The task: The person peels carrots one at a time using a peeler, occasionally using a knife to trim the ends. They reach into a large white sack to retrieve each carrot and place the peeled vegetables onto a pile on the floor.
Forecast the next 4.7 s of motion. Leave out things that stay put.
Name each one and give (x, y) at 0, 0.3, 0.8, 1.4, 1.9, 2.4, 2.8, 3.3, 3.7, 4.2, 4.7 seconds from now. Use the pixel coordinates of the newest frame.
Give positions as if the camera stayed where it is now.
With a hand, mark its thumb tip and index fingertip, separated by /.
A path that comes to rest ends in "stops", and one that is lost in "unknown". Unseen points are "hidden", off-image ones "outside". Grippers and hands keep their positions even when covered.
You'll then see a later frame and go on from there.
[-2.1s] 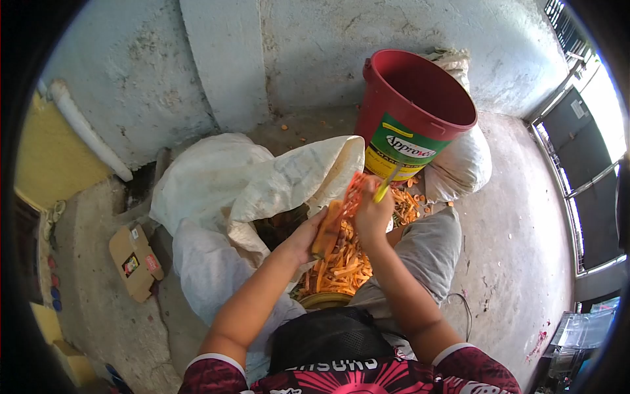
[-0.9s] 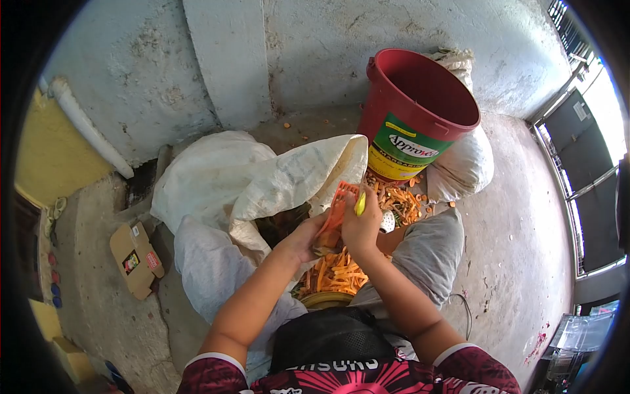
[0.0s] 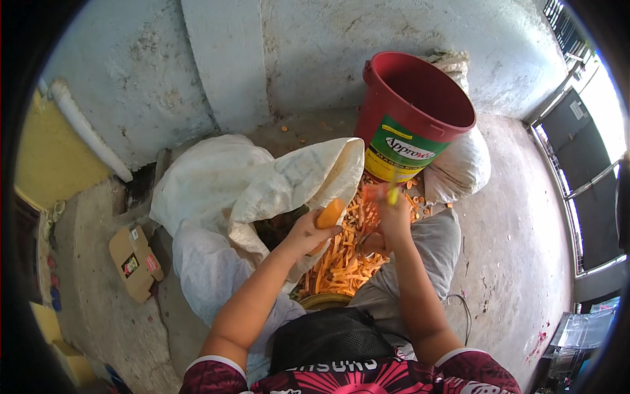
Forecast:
short thick carrot: (328, 218) (324, 213) (323, 212) (324, 232) (318, 216) (326, 219) (330, 222) (361, 262) (330, 248) (419, 145) hidden
orange plastic peeler: (371, 198) (350, 244) (340, 246) (346, 245) (337, 247) (338, 250) (341, 249) (349, 227) (364, 249) (446, 175) (399, 164)
yellow-handled knife: (394, 188) (355, 221) (359, 210) (360, 212) (341, 223) (344, 226) (346, 223) (364, 210) (372, 207) (451, 138) (407, 127)
left hand: (340, 228)/(335, 215) (333, 226)/(323, 212) (325, 220)/(321, 201) (322, 247)/(321, 227) (317, 234)/(312, 216) (325, 235)/(319, 214) (327, 235)/(326, 217) (350, 267)/(361, 247) (319, 259)/(321, 241) (289, 218)/(279, 219) (287, 241)/(281, 240)
right hand: (377, 191)/(376, 188) (350, 230)/(351, 225) (340, 229)/(333, 217) (344, 225)/(338, 216) (338, 233)/(339, 225) (340, 235)/(340, 230) (343, 233)/(344, 230) (358, 220)/(355, 219) (357, 225)/(352, 232) (438, 145)/(433, 156) (395, 137)/(390, 141)

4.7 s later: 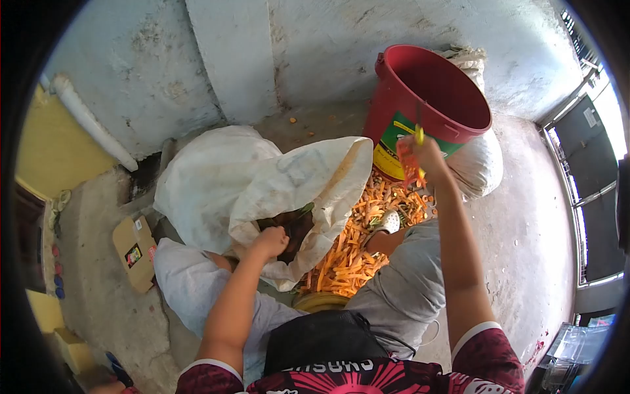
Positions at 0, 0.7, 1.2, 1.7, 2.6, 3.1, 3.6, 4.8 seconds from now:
long tapered carrot: hidden hidden hidden hidden (284, 213) (331, 226) (331, 233) (349, 244)
orange plastic peeler: (409, 167) (384, 153) (388, 148) (386, 147) (394, 187) (364, 261) hidden (376, 235)
yellow-handled knife: (419, 128) (391, 130) (397, 130) (395, 130) (398, 162) (353, 230) (360, 224) (410, 198)
left hand: (289, 241)/(283, 239) (292, 195)/(286, 192) (303, 190)/(296, 187) (307, 204)/(301, 198) (277, 221)/(270, 184) (338, 236)/(329, 222) (338, 243)/(331, 226) (339, 231)/(361, 224)
right hand: (406, 138)/(401, 142) (382, 132)/(385, 137) (386, 130)/(388, 136) (385, 129)/(390, 136) (393, 165)/(396, 168) (354, 241)/(359, 241) (358, 234)/(361, 244) (385, 208)/(379, 204)

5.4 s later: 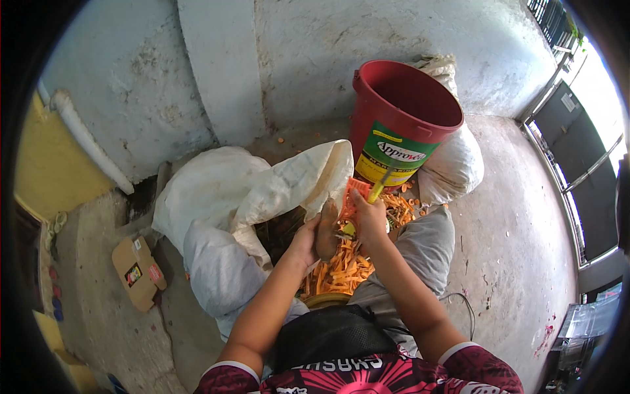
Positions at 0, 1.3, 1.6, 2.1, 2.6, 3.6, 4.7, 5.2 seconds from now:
long tapered carrot: (327, 230) (322, 228) (321, 244) (333, 238) (319, 245) (326, 246) (341, 237) (328, 249)
orange plastic peeler: (353, 199) (362, 176) (327, 212) (364, 174) (324, 217) (338, 214) (387, 169) (337, 220)
yellow-handled knife: (379, 185) (384, 164) (345, 194) (383, 156) (343, 202) (362, 200) (410, 156) (356, 208)
left hand: (318, 212)/(334, 214) (317, 208)/(334, 216) (320, 214)/(334, 218) (329, 221)/(342, 231) (314, 209)/(330, 213) (326, 213)/(340, 219) (337, 222)/(349, 233) (330, 218)/(343, 223)
right hand: (355, 189)/(350, 188) (369, 163)/(368, 163) (332, 197)/(336, 192) (374, 163)/(378, 164) (329, 202)/(336, 194) (349, 198)/(350, 196) (399, 158)/(402, 160) (345, 206)/(347, 200)

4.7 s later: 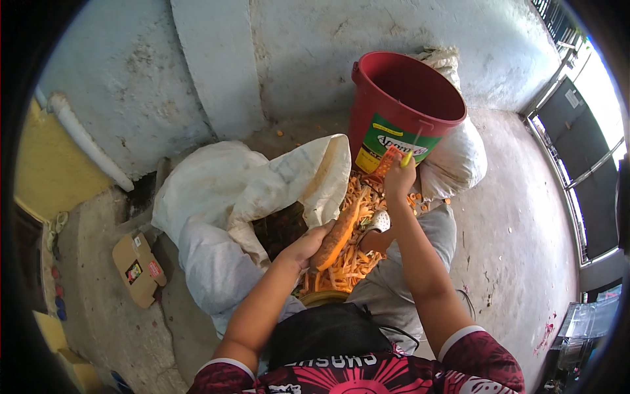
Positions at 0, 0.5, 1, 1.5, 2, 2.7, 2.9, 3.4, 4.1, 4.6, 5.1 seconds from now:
long tapered carrot: (337, 235) (323, 247) (341, 242) (323, 246) (337, 235) (337, 241) (328, 231) (324, 242) (323, 243) (317, 232) (339, 230)
orange plastic peeler: (386, 164) (332, 219) (395, 168) (332, 216) (397, 170) (372, 178) (394, 171) (335, 210) (331, 214) (321, 200) (391, 164)
yellow-handled knife: (409, 152) (352, 206) (418, 160) (352, 201) (420, 165) (393, 167) (419, 165) (357, 194) (351, 202) (340, 184) (413, 154)
left hand: (332, 221)/(345, 232) (325, 216)/(340, 220) (338, 225)/(351, 239) (325, 217)/(338, 221) (328, 221)/(343, 232) (332, 226)/(345, 238) (325, 216)/(339, 224) (325, 213)/(340, 220) (324, 213)/(339, 217) (311, 206)/(329, 208) (328, 218)/(341, 232)
right hand: (398, 154)/(402, 156) (341, 204)/(343, 198) (404, 160)/(408, 160) (341, 202)/(345, 197) (407, 162)/(409, 164) (382, 172)/(390, 169) (409, 162)/(410, 163) (347, 195)/(353, 189) (339, 201)/(346, 193) (328, 186)/(336, 177) (401, 155)/(405, 157)

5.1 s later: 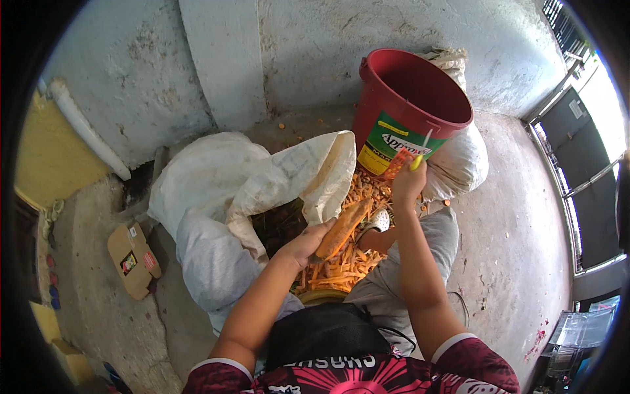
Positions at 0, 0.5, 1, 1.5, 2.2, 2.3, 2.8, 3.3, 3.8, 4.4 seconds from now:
long tapered carrot: (343, 230) (330, 220) (332, 215) (328, 210) (339, 218) (340, 224) (325, 211) (331, 221) (321, 222) (321, 223)
orange plastic peeler: (398, 164) (367, 191) (367, 206) (353, 243) (361, 232) (368, 225) (349, 245) (354, 241) (356, 234) (344, 253)
yellow-handled knife: (420, 156) (394, 180) (390, 190) (346, 218) (362, 209) (378, 205) (340, 220) (348, 214) (359, 211) (334, 229)
left hand: (332, 218)/(345, 232) (336, 220)/(333, 212) (340, 238)/(331, 213) (332, 227)/(318, 211) (339, 237)/(326, 225) (341, 240)/(328, 226) (329, 228)/(316, 216) (334, 242)/(322, 227) (322, 211)/(327, 220) (314, 214)/(331, 220)
right hand: (409, 156)/(413, 158) (377, 180)/(374, 181) (375, 194)/(372, 198) (352, 229)/(358, 226) (364, 225)/(369, 224) (375, 219)/(378, 222) (347, 231)/(354, 230) (355, 229)/(360, 228) (360, 223)/(364, 225) (342, 239)/(348, 237)

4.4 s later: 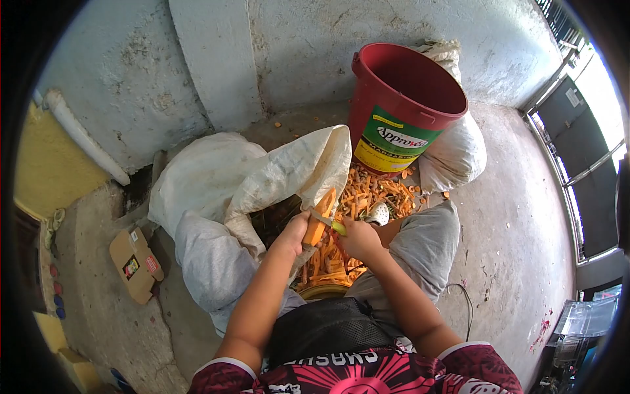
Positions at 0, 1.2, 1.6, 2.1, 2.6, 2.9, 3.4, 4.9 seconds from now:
long tapered carrot: (319, 218) (322, 205) (324, 211) (319, 207) (327, 212) (323, 221) (317, 213) (325, 229)
orange plastic peeler: (343, 247) (353, 227) (345, 234) (327, 251) (351, 228) (344, 236) (342, 240) (346, 225)
yellow-handled knife: (332, 224) (354, 206) (347, 211) (356, 203) (364, 195) (354, 199) (339, 217) (359, 197)
left hand: (311, 209)/(329, 215) (328, 219)/(320, 208) (323, 225)/(316, 210) (331, 215)/(330, 202) (310, 203)/(323, 204) (326, 238)/(320, 220) (319, 228)/(315, 212) (322, 245)/(319, 223)
right hand: (340, 233)/(346, 231) (353, 216)/(358, 214) (344, 220)/(348, 221) (320, 235)/(324, 240) (350, 209)/(344, 215) (343, 211)/(339, 212) (339, 227)/(342, 222) (344, 213)/(338, 217)

